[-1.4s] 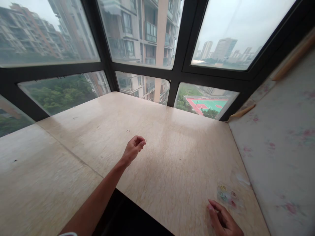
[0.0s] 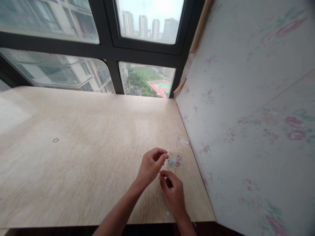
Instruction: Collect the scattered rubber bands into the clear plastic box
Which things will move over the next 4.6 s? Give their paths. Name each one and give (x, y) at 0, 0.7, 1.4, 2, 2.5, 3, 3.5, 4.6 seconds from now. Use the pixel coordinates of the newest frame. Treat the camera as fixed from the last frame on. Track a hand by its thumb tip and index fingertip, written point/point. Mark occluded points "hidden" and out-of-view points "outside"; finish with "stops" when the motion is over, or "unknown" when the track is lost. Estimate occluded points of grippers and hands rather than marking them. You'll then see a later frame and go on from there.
dark rubber band: (56, 140) (56, 140) (56, 140) (56, 140) (57, 139) (58, 139) (59, 139) (151, 162)
left hand: (166, 155)/(168, 155) (177, 160)/(182, 162) (105, 151)/(111, 149) (104, 154)/(109, 151) (104, 151)/(102, 158) (102, 150)/(105, 155) (100, 148)/(105, 147) (102, 146)/(105, 144)
right hand: (161, 176)/(159, 174) (163, 176)/(161, 180) (159, 179)/(161, 176) (66, 146)/(66, 142) (52, 143)/(54, 146) (61, 146)/(64, 147) (52, 140)/(59, 138) (153, 165)/(153, 160)

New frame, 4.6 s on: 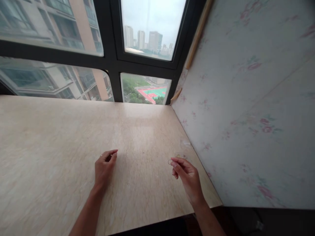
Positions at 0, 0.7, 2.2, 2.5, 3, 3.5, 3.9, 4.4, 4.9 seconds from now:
dark rubber band: (170, 162) (193, 161) hidden hidden hidden hidden hidden hidden hidden
clear plastic box lid: (186, 143) (186, 143) (184, 141) (183, 142) (175, 137) (170, 148) (176, 152) (182, 153) (179, 158)
left hand: (116, 154)/(117, 151) (118, 153)/(117, 151) (118, 154)/(118, 151) (118, 154)/(118, 152) (117, 154)/(118, 152) (147, 157)/(147, 148) (174, 161)/(168, 142) (181, 161)/(175, 144) (180, 164)/(175, 150)
right hand: (173, 163)/(171, 160) (194, 161)/(194, 158) (183, 146)/(182, 134) (180, 144)/(183, 133) (182, 130)/(172, 134) (175, 138)/(164, 144) (180, 142)/(169, 148) (191, 157)/(192, 143) (186, 164)/(183, 151)

